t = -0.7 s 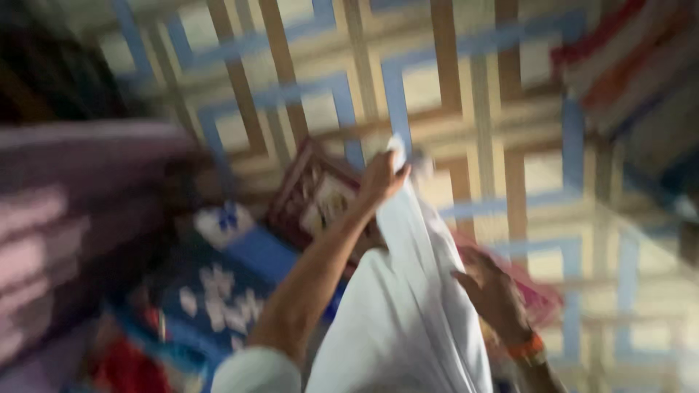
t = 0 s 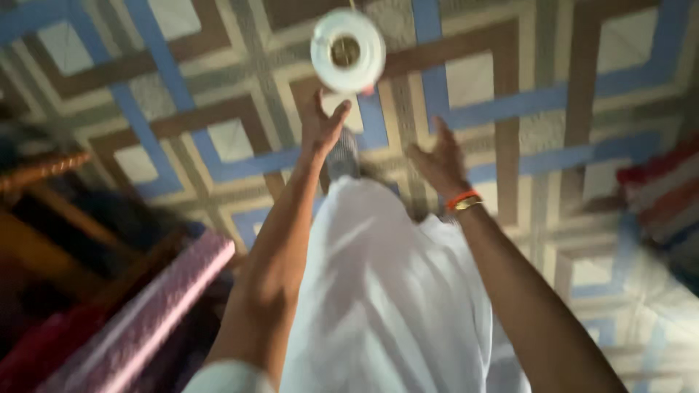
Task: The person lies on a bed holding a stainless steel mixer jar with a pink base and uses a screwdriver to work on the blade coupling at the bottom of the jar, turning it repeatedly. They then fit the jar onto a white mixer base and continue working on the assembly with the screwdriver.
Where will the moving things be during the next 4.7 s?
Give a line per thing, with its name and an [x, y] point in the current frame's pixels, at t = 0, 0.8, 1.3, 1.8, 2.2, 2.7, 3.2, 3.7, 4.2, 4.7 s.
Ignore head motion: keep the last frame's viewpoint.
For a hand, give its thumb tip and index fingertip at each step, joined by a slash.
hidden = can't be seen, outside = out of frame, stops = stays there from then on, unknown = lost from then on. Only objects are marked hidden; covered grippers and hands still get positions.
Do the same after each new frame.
white mixer base with cord: [347, 52] [384, 62] [428, 169] [478, 383] outside outside outside outside outside outside
left hand: [363, 83]/[321, 63] [348, 45]/[340, 52] [384, 126]/[391, 127] [464, 298]/[460, 292] outside outside outside outside outside outside
right hand: [395, 134]/[433, 98] [411, 50]/[414, 27] [462, 209]/[475, 179] outside outside outside outside outside outside outside

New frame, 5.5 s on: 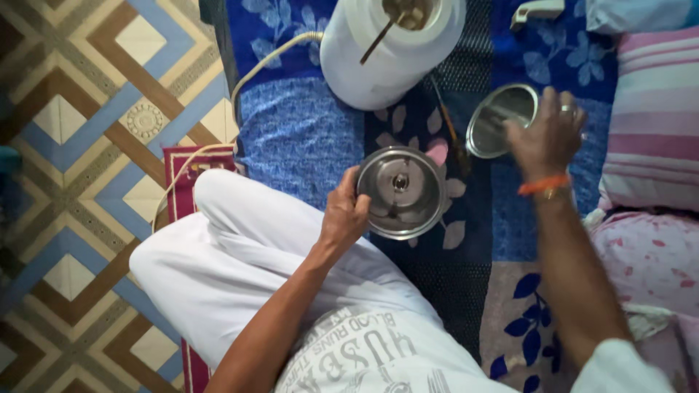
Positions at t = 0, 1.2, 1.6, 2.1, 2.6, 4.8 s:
white mixer base with cord: [388, 44] [388, 44] [388, 44] [383, 19] [385, 24] [357, 31]
steel mixer jar with pink base: [401, 191] [435, 205] stops
steel mixer jar with white base: [507, 121] [520, 88] stops
yellow-handled screwdriver: [449, 122] [502, 145] [361, 121] [307, 92] [243, 57] [39, 120]
left hand: [363, 193]/[367, 169] [415, 176]/[405, 142] [382, 159]/[382, 137] [336, 128]/[339, 121] [249, 81]/[245, 57] outside/[19, 82]
right hand: [515, 115]/[540, 92] [489, 115]/[500, 111] [400, 99]/[421, 39] [410, 77]/outside [400, 74]/outside unknown

